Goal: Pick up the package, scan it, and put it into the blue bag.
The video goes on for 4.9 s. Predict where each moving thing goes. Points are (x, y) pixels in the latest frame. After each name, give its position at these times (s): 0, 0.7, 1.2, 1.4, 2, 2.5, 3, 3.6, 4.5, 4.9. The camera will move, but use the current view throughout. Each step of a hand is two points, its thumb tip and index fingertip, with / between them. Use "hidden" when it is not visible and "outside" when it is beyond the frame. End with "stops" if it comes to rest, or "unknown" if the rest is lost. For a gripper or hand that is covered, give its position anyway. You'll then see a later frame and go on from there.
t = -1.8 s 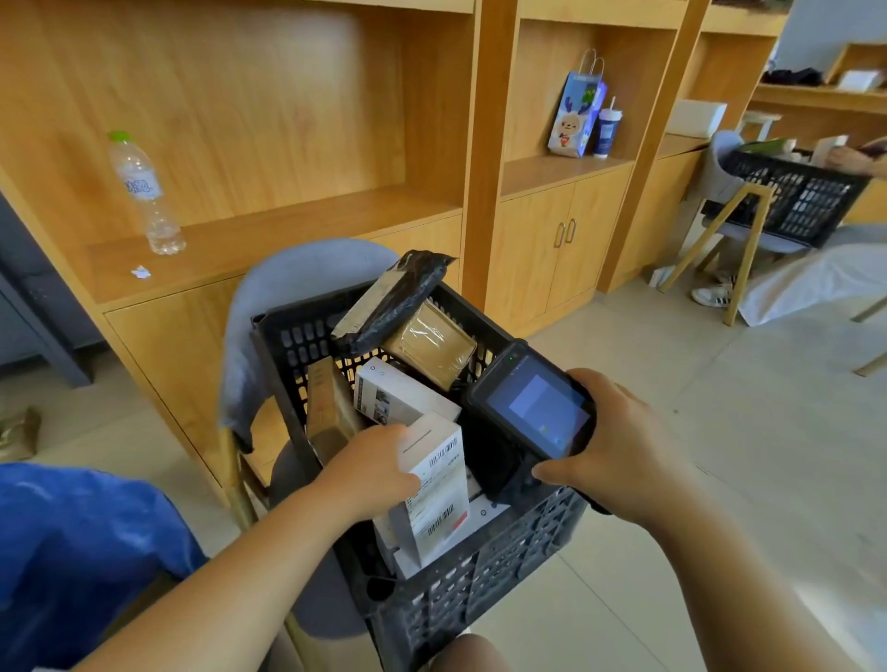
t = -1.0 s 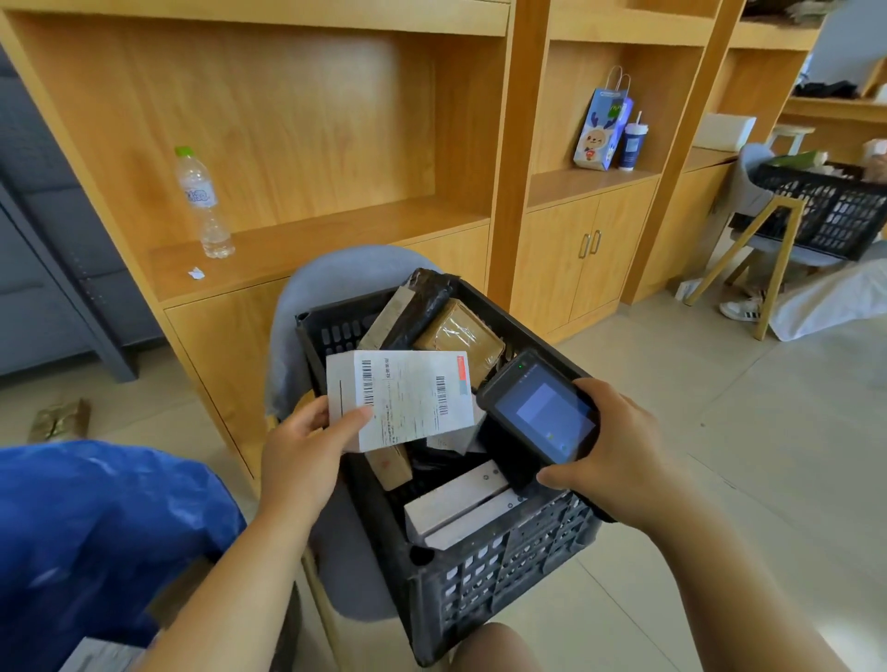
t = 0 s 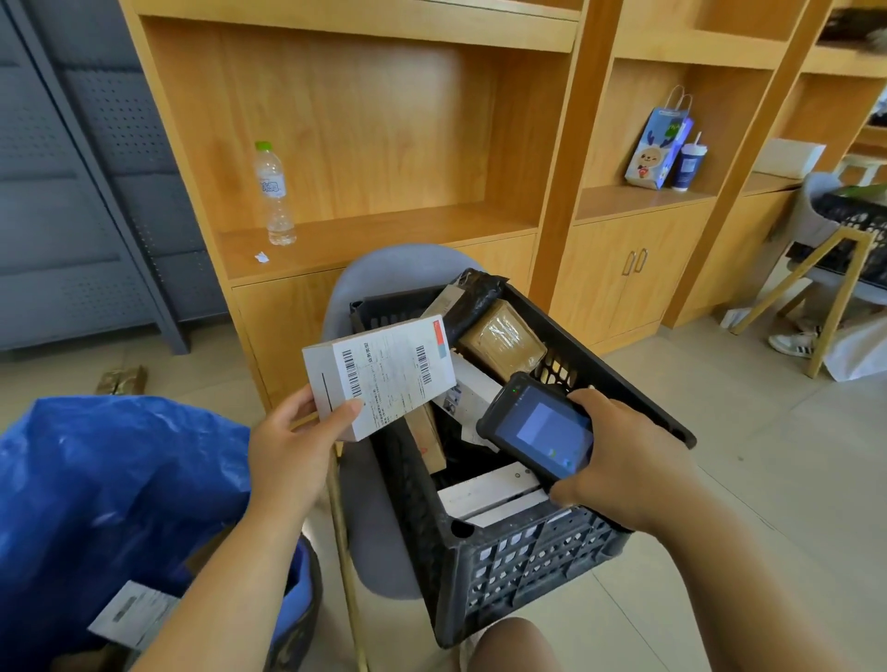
black handheld scanner: (541, 431) (310, 454) (437, 420) (504, 398) (555, 337) (553, 335) (550, 364) (524, 403) (544, 418) (541, 415)
white box with red-marked label: (380, 374) (120, 571) hidden hidden hidden hidden hidden hidden hidden hidden
flat black plastic mailer: (464, 301) (464, 301) (464, 301) (464, 301) (454, 315) (455, 297) (416, 366) (410, 414) (400, 373) (399, 362)
left hand: (351, 402)/(335, 377) (91, 557)/(79, 553) (276, 467)/(270, 471) (362, 410)/(356, 413) (437, 356)/(425, 331) (418, 304)/(422, 311) (373, 372)/(389, 367) (366, 400)/(336, 395) (359, 383)/(345, 375) (351, 367)/(337, 358)
right hand: (546, 489)/(564, 396) (326, 518)/(328, 407) (444, 485)/(456, 381) (508, 461)/(522, 368) (557, 376)/(574, 314) (552, 372)/(572, 311) (547, 420)/(575, 338) (520, 464)/(551, 372) (549, 480)/(567, 380) (547, 477)/(563, 391)

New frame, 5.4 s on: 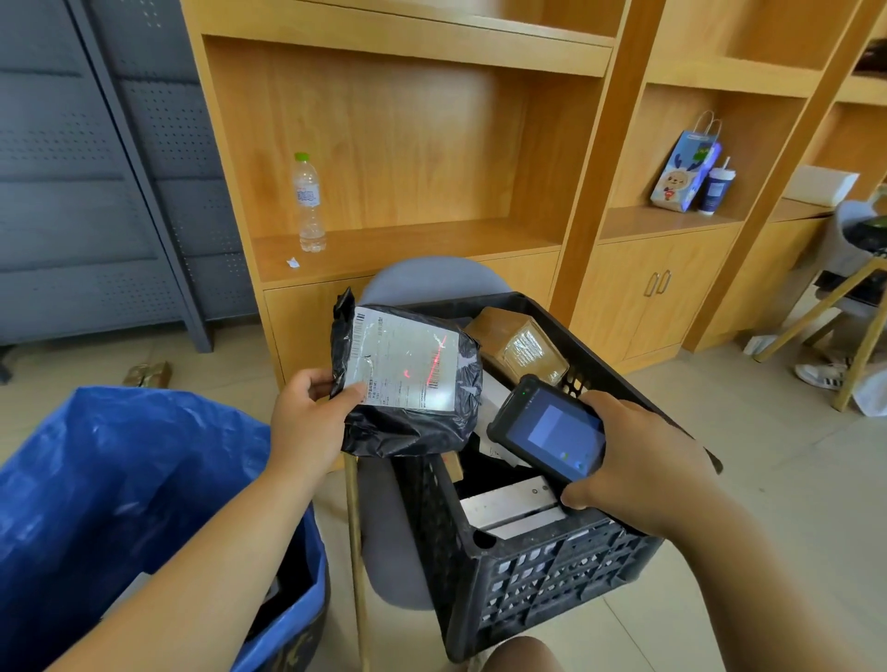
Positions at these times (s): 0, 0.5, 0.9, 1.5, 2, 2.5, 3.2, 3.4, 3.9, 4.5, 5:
black handheld scanner: (552, 434) (554, 436) (563, 440) (562, 443) (457, 414) (376, 441) (601, 385) (636, 372) (642, 356) (641, 377) (644, 399)
flat black plastic mailer: (406, 376) (394, 368) (394, 369) (389, 372) (302, 389) (240, 605) stops
taped brown cardboard box: (518, 346) (518, 346) (518, 346) (518, 346) (518, 346) (518, 346) (518, 346) (518, 346) (519, 351) (523, 358) (523, 374)
left hand: (362, 381)/(345, 370) (348, 376)/(330, 365) (353, 373)/(331, 361) (354, 378)/(328, 365) (222, 414)/(203, 402) (174, 549)/(157, 549) (452, 388)/(444, 383) (509, 366)/(498, 356) (532, 318)/(508, 315) (508, 333)/(501, 319) (499, 353)/(486, 358)
right hand: (559, 493)/(575, 411) (556, 496)/(575, 413) (570, 500)/(585, 414) (569, 503)/(583, 413) (460, 481)/(476, 389) (382, 509)/(389, 408) (603, 442)/(622, 365) (633, 420)/(658, 356) (643, 392)/(662, 341) (636, 418)/(663, 359) (639, 446)/(667, 381)

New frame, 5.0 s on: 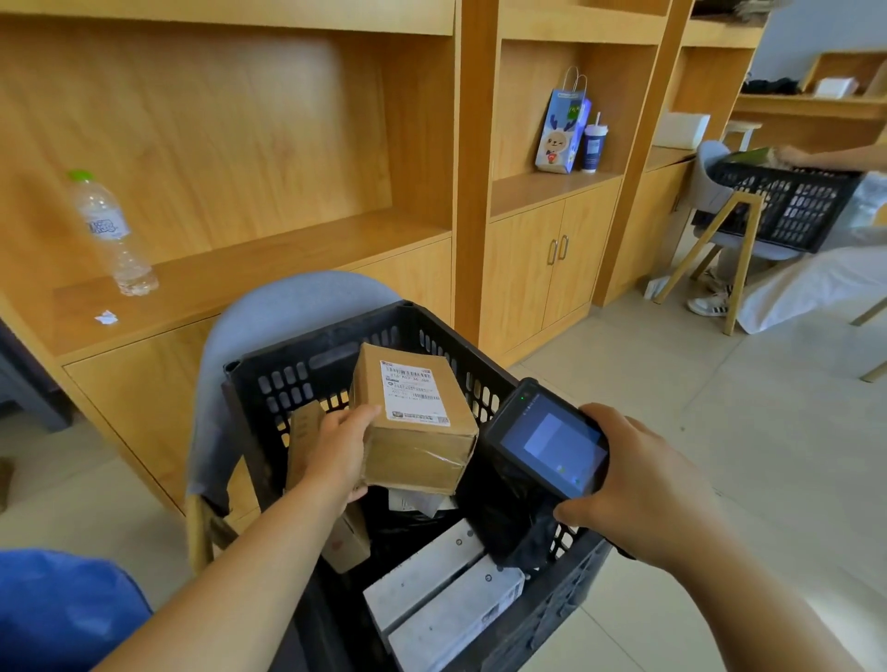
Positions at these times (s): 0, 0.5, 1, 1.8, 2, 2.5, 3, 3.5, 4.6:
black handheld scanner: (549, 442) (558, 447) (530, 480) (348, 536) (224, 601) (254, 609) (495, 480) (530, 434) (476, 485)
taped brown cardboard box: (413, 418) (392, 383) (313, 395) (14, 626) outside outside stops
white box with red-marked label: (420, 500) (420, 500) (420, 500) (420, 500) (420, 500) (420, 500) (420, 500) (406, 458) (279, 558)
left hand: (375, 403)/(365, 406) (365, 419)/(334, 406) (306, 475)/(240, 411) outside outside outside (256, 499)/(248, 496) (366, 458)/(401, 413) (196, 578)/(241, 519)
right hand: (552, 511)/(573, 410) (565, 524)/(581, 416) (546, 568)/(553, 429) (364, 646)/(379, 469) outside/(254, 541) outside/(280, 541) (496, 580)/(523, 439) (530, 498)/(550, 403) (477, 581)/(503, 451)

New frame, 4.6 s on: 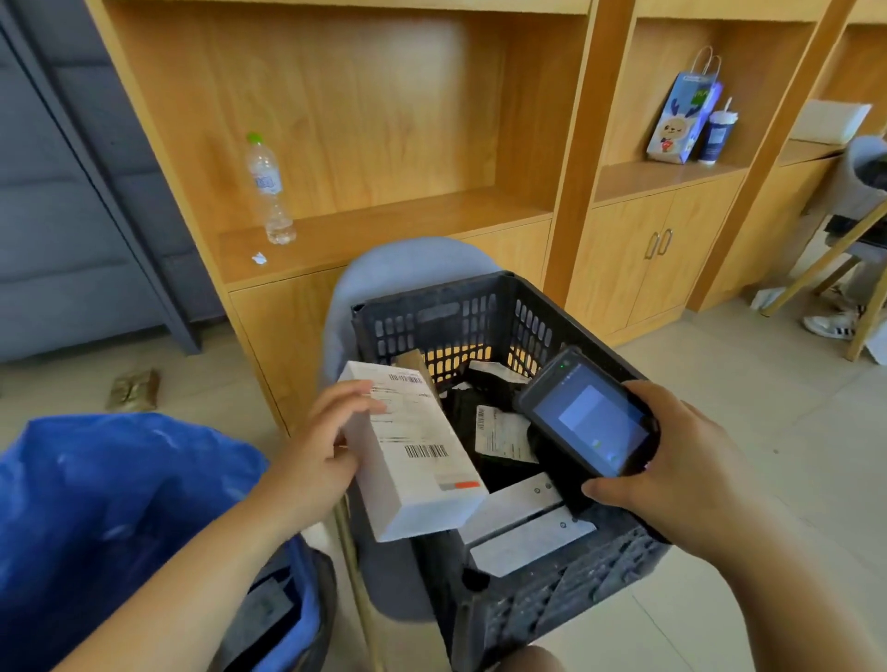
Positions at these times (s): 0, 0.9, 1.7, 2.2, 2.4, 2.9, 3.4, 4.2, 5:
black handheld scanner: (588, 416) (548, 456) (519, 496) (338, 508) (320, 516) (470, 446) (570, 402) (602, 404) (569, 438)
white box with red-marked label: (410, 450) (380, 439) (314, 406) (115, 579) outside outside hidden hidden hidden
flat brown cardboard box: (413, 366) (413, 366) (413, 366) (413, 366) (413, 366) (413, 366) (425, 421) (466, 327) (424, 422)
left hand: (349, 451)/(390, 411) (366, 468)/(351, 444) (320, 449)/(275, 413) (78, 589)/(69, 592) (88, 647)/outside (295, 466)/(289, 465) (445, 407)/(415, 379) (444, 360)/(428, 310) (380, 453)/(384, 438)
right hand: (582, 491)/(616, 392) (549, 545)/(575, 421) (531, 590)/(540, 445) (351, 608)/(357, 458) (334, 615)/(338, 462) (472, 532)/(488, 406) (567, 463)/(585, 373) (596, 466)/(627, 372) (560, 525)/(600, 404)

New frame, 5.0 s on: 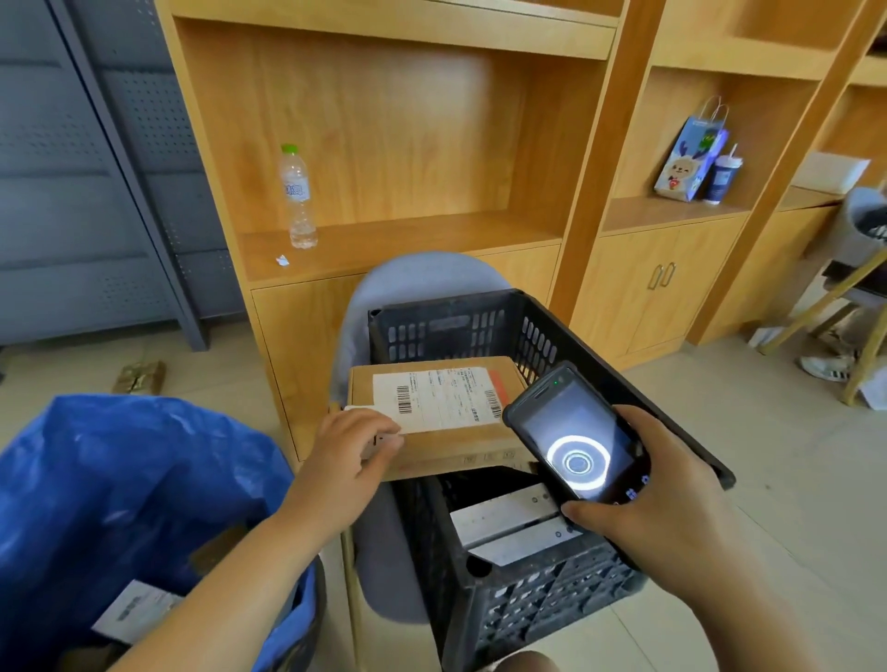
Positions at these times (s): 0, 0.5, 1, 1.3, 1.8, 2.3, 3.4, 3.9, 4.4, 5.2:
black handheld scanner: (575, 435) (572, 440) (552, 448) (540, 457) (499, 452) (314, 494) (652, 435) (660, 442) (662, 453) (659, 434)
flat brown cardboard box: (441, 416) (442, 421) (413, 366) (407, 360) (399, 382) (184, 519) (225, 569) stops
white box with blue-marked label: (502, 514) (502, 514) (502, 514) (502, 514) (502, 514) (502, 514) (502, 514) (526, 507) (519, 508) (485, 414)
left hand: (398, 441)/(402, 428) (381, 421)/(375, 417) (361, 410)/(334, 374) (361, 404)/(326, 363) (310, 432)/(298, 409) (43, 606)/(34, 594) (523, 437)/(514, 426) (500, 523)/(526, 491) (492, 508)/(523, 470) (424, 443)/(459, 394)
right hand: (564, 513)/(605, 407) (565, 513)/(603, 408) (554, 527)/(574, 413) (544, 534)/(559, 413) (504, 539)/(522, 413) (322, 588)/(334, 449) (650, 503)/(681, 417) (656, 497)/(686, 426) (657, 509)/(689, 436) (648, 509)/(687, 415)

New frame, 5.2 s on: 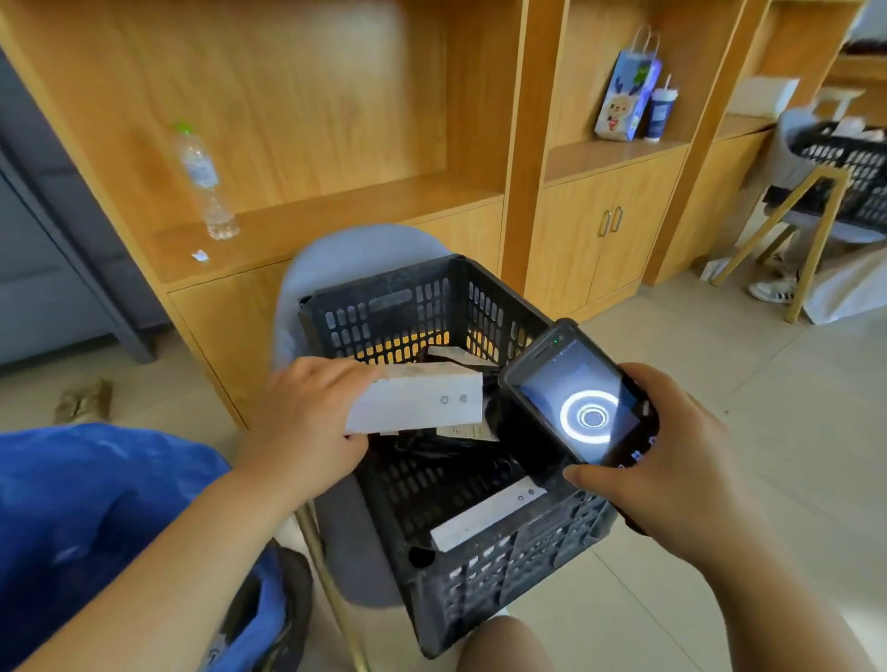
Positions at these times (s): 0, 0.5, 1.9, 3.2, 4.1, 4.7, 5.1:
black handheld scanner: (581, 395) (538, 432) (493, 458) (290, 481) (601, 387) (649, 387) (648, 400)
white box with blue-marked label: (409, 398) (377, 442) (295, 387) outside hidden hidden hidden
bulky black plastic-wrapped parcel: (524, 436) (524, 436) (524, 436) (524, 436) (524, 436) (546, 427) (533, 421)
left hand: (348, 439)/(380, 380) (360, 453)/(361, 438) (267, 423)/(233, 384) (116, 631)/(114, 649) (482, 415)/(476, 404) (561, 415)/(548, 412) (559, 407)/(499, 414)
right hand: (572, 477)/(609, 370) (533, 523)/(572, 390) (501, 529)/(518, 411) (304, 569)/(309, 433) (602, 451)/(625, 369) (643, 442)/(672, 369) (644, 455)/(671, 383)

